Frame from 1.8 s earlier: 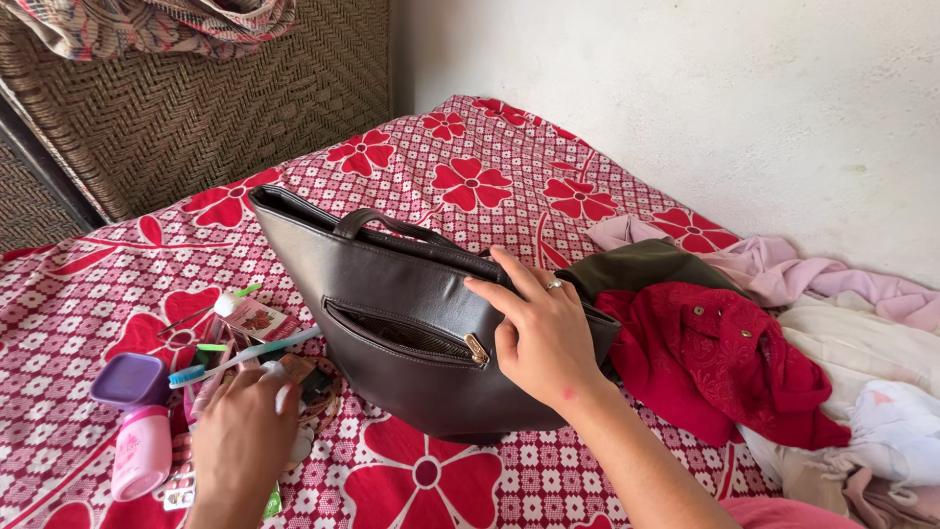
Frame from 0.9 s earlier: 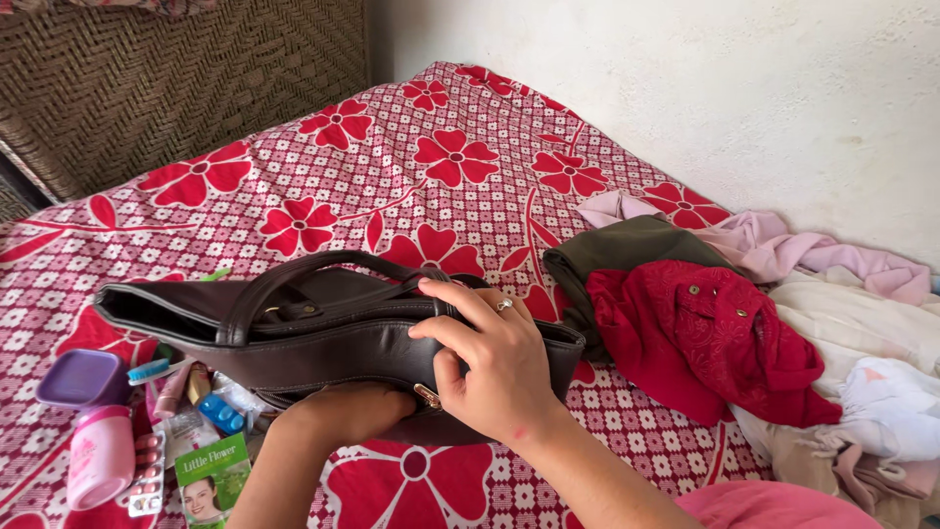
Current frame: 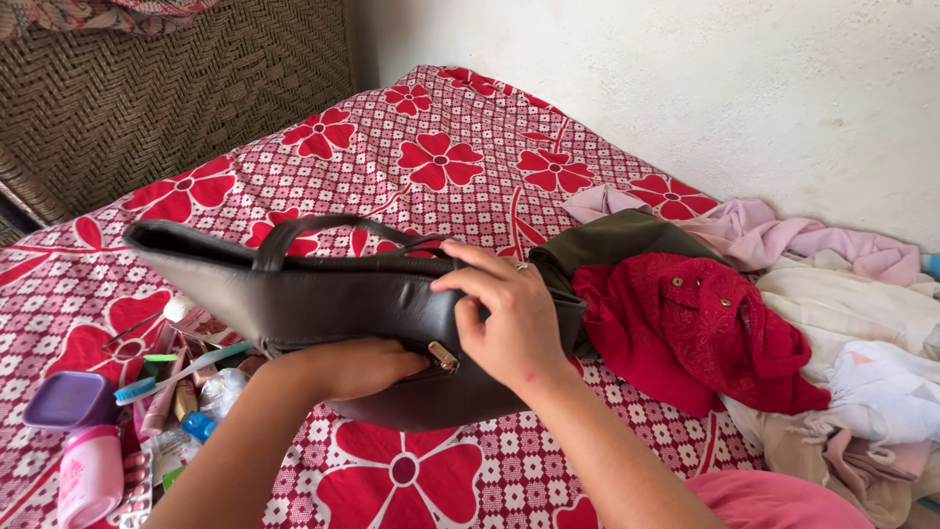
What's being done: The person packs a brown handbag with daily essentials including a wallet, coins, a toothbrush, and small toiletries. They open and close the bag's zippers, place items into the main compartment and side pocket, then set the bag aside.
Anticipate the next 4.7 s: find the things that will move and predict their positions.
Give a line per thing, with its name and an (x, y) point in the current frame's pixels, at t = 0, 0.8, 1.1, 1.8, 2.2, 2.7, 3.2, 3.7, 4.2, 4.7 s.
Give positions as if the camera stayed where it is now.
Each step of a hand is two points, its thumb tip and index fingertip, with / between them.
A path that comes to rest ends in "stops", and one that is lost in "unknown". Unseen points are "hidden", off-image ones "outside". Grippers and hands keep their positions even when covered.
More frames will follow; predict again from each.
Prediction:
dark brown leather handbag: (367, 320) (401, 309) (400, 307) (406, 306) (404, 307) (393, 310) stops
left hand: (415, 375)/(414, 379) (225, 413)/(212, 385) (212, 465)/(208, 446) (407, 339)/(399, 349) (350, 318)/(393, 311) (401, 362)/(386, 367) (396, 366)/(388, 374) (384, 368)/(383, 379) (379, 369)/(378, 381) (382, 367)/(386, 381)
right hand: (468, 298)/(443, 288) (488, 291)/(466, 272) (486, 292)/(464, 272) (487, 289)/(465, 270) (482, 292)/(467, 267) (478, 293)/(463, 267) stops

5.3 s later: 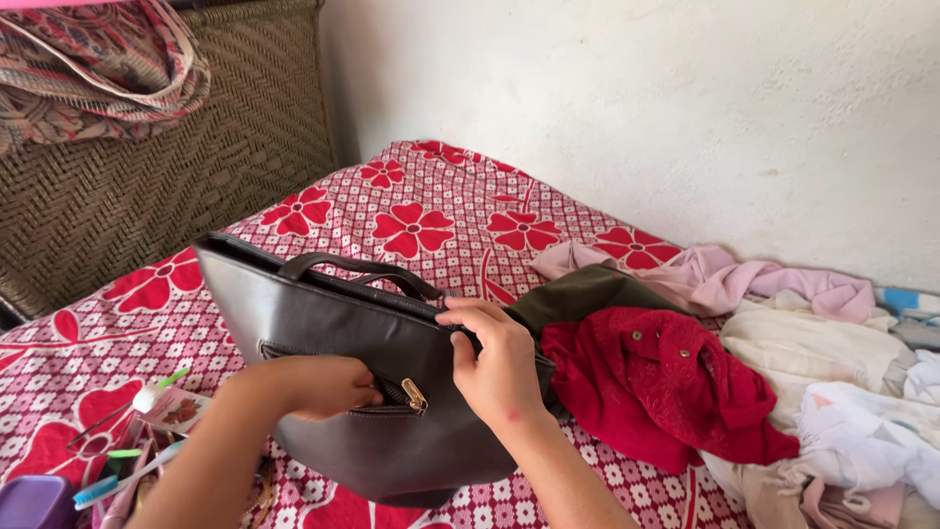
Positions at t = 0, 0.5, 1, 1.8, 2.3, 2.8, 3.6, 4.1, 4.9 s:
dark brown leather handbag: (370, 370) (374, 373) (374, 360) (370, 360) (362, 378) (352, 369) (354, 371) (346, 370) (359, 377)
left hand: (374, 402)/(355, 408) (288, 379)/(304, 358) (168, 404)/(171, 403) (231, 440)/(217, 430) (328, 420)/(330, 393) (359, 410)/(352, 410) (364, 420)/(359, 425) (376, 420)/(369, 429) (394, 415)/(381, 423)
right hand: (458, 335)/(445, 314) (461, 337)/(446, 319) (469, 339)/(448, 331) (460, 343)/(441, 336) (436, 352)/(423, 342) (420, 347)/(415, 332) (431, 336)/(424, 331) stops

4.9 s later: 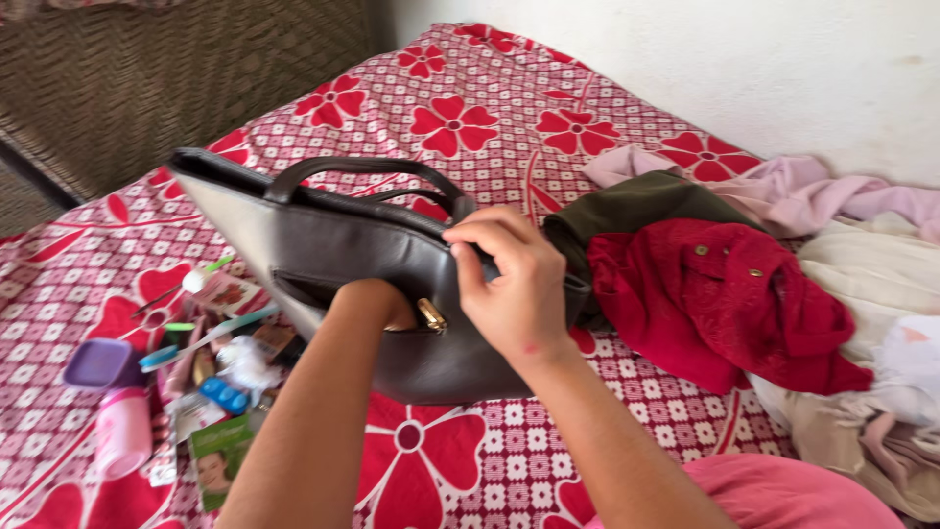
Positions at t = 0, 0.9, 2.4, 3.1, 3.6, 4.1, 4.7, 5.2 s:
dark brown leather handbag: (385, 282) (388, 277) (386, 286) (386, 283) (379, 287) (367, 292) (387, 285) (383, 283)
left hand: (421, 324)/(408, 332) (401, 298)/(398, 281) (232, 412)/(207, 417) (350, 488)/(361, 477) (269, 373)/(270, 355) (379, 303)/(371, 304) (415, 324)/(411, 325) (384, 323)/(386, 319)
right hand: (459, 239)/(454, 231) (476, 228)/(482, 217) (485, 232)/(484, 229) (485, 234)/(484, 230) (478, 237)/(474, 233) (460, 240)/(454, 234) stops

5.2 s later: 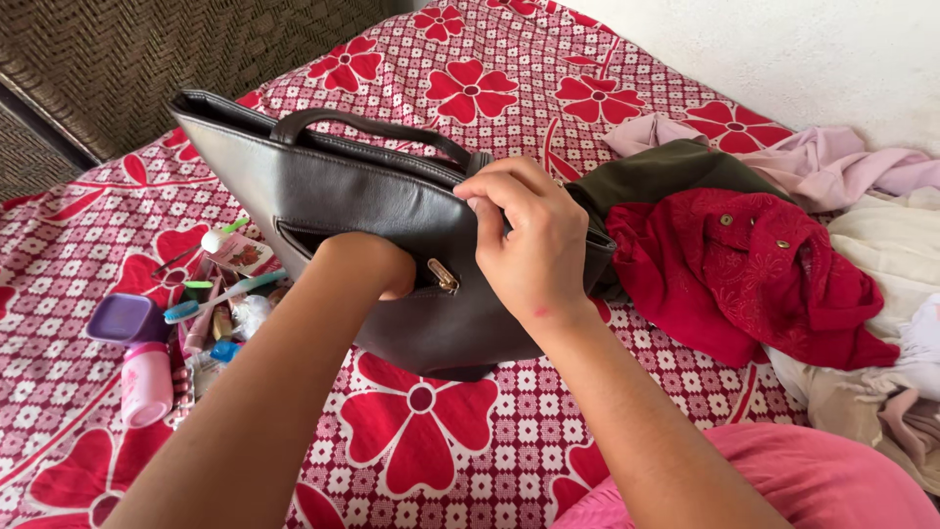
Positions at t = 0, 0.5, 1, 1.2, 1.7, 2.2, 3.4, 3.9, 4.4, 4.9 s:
dark brown leather handbag: (394, 242) (397, 242) (398, 241) (401, 247) (390, 252) (390, 258) (387, 246) (374, 249) (374, 242) (367, 238)
left hand: (396, 285)/(398, 281) (380, 278)/(382, 269) (379, 274)/(382, 272) (352, 242)/(363, 250) (187, 338)/(175, 340) (225, 379)/(220, 367) (435, 323)/(418, 253) (454, 286)/(444, 276) (440, 294)/(437, 280) (407, 295)/(422, 271)
right hand: (479, 194)/(468, 190) (474, 196)/(468, 193) (485, 191)/(480, 186) (489, 190)/(484, 182) (484, 199)/(471, 199) (458, 247)/(462, 208) (453, 302)/(556, 196) (456, 303)/(495, 210) (451, 299)/(491, 208) (434, 287)/(487, 206)

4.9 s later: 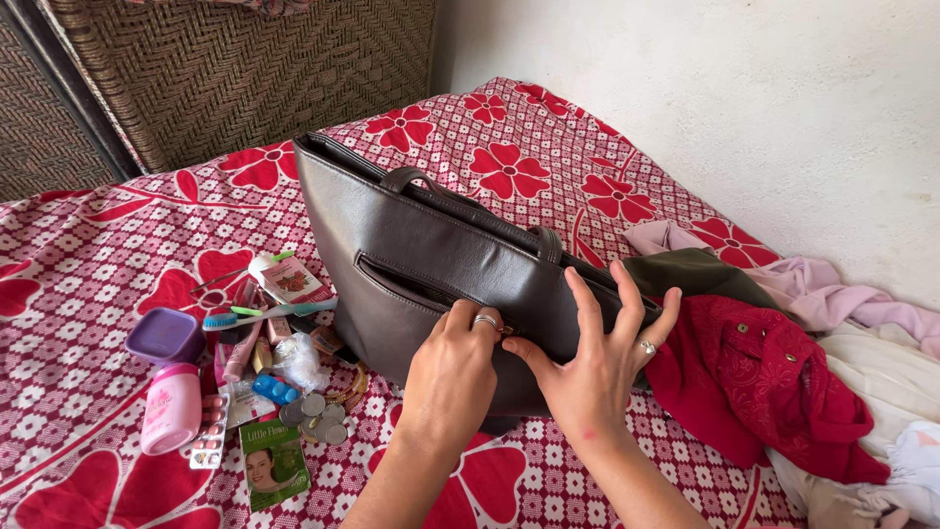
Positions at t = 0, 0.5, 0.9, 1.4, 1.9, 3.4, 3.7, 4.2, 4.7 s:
dark brown leather handbag: (448, 287) (444, 281) (453, 280) (449, 287) (456, 283) (459, 278) (459, 279) (457, 278) (513, 285)
left hand: (474, 345)/(490, 325) (460, 329)/(469, 316) (480, 321)/(466, 325) (503, 333)/(489, 337) (387, 291)/(368, 304) (376, 290)/(333, 271) (375, 291)/(335, 272) (404, 288)/(345, 238) (446, 314)/(382, 252)
right hand: (504, 341)/(570, 275) (503, 336)/(569, 270) (512, 328)/(676, 258) (522, 324)/(638, 249) (527, 321)/(629, 258) (569, 293)/(629, 259) (569, 293)/(628, 260) (568, 292)/(625, 262) (629, 280)/(686, 250)

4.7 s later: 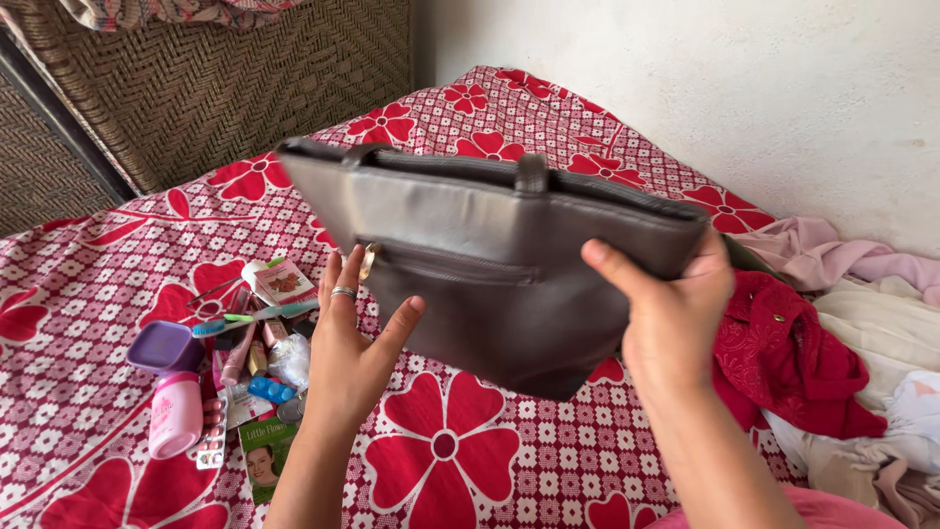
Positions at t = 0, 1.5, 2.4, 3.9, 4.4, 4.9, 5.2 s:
dark brown leather handbag: (477, 267) (393, 300) (461, 327) (526, 335) (521, 332) (513, 330) (506, 324)
left hand: (419, 303)/(356, 248) (284, 361)/(292, 289) (384, 308)/(390, 298) (425, 308)/(417, 324) (425, 309)/(416, 315) (421, 305)/(404, 324) (409, 301)/(390, 338)
right hand: (590, 252)/(644, 217) (622, 213)/(688, 153) (466, 314)/(469, 296) (433, 400)/(477, 371) (428, 394)/(471, 360) (457, 373)/(468, 359) (445, 359)/(475, 379)

